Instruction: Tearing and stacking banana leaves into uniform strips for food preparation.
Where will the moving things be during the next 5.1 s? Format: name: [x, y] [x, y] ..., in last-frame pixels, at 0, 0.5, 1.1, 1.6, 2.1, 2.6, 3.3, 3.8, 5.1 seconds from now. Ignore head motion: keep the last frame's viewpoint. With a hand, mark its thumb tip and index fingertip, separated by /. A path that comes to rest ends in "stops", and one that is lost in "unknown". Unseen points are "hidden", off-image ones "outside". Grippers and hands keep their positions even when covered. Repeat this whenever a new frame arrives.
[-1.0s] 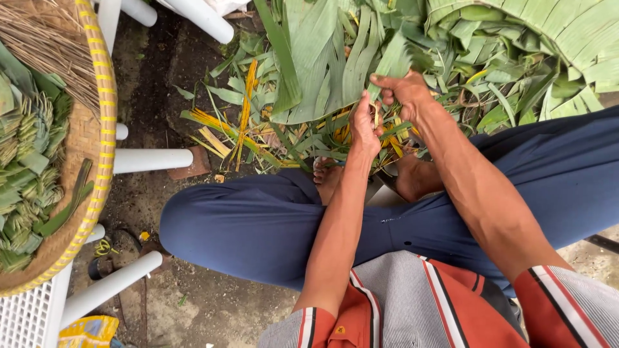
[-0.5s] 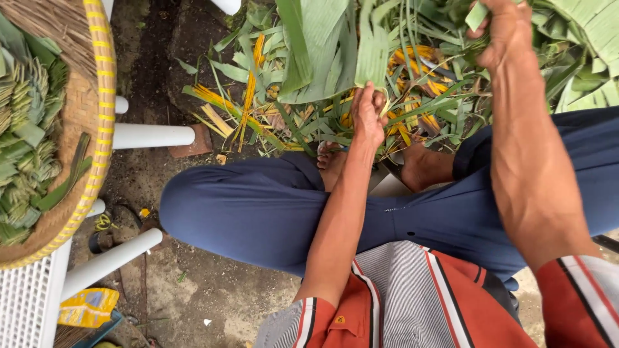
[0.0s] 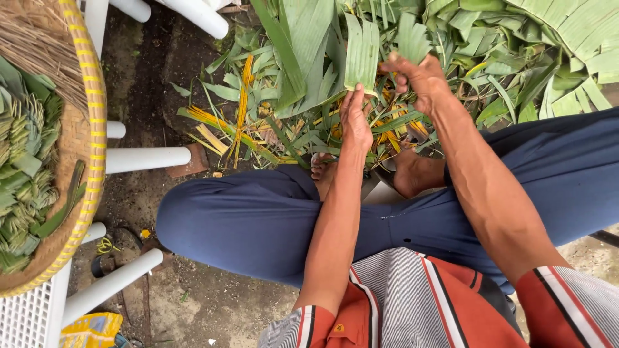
banana leaf section with pale rib edge: [361, 55] [366, 53] [366, 57] [370, 57] [369, 56] [368, 55] [391, 69] [356, 62] [368, 85]
stack of torn banana leaf strips: [412, 41] [399, 40] [398, 45] [402, 45] [403, 42] [406, 43] [475, 7] hidden [399, 54]
left hand: [360, 88]/[366, 89] [353, 88]/[360, 90] [358, 82]/[359, 92] [362, 84]/[362, 96] [358, 88]/[362, 92] [354, 88]/[360, 90] [356, 90]/[359, 88] [324, 90]/[330, 83] [354, 93]/[360, 92]
right hand: [391, 60]/[393, 63] [380, 76]/[386, 68] [369, 78]/[380, 69] [370, 78]/[378, 68] [370, 78]/[376, 80] [369, 80]/[376, 80] [443, 6]/[465, 4] unknown

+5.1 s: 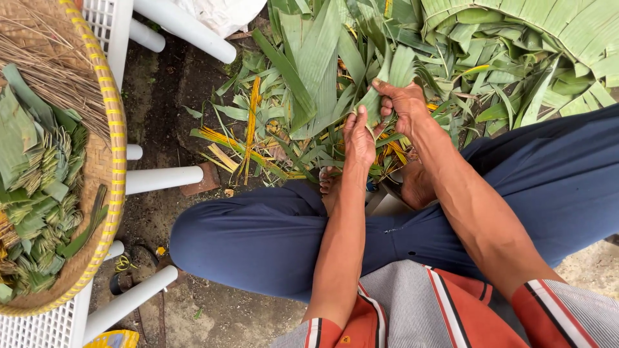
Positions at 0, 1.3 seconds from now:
banana leaf section with pale rib edge: [371, 97] [367, 81]
stack of torn banana leaf strips: [401, 67] [439, 79]
left hand: [358, 104]/[364, 103] [352, 104]/[352, 92]
right hand: [374, 83]/[384, 88] [412, 77]/[407, 87]

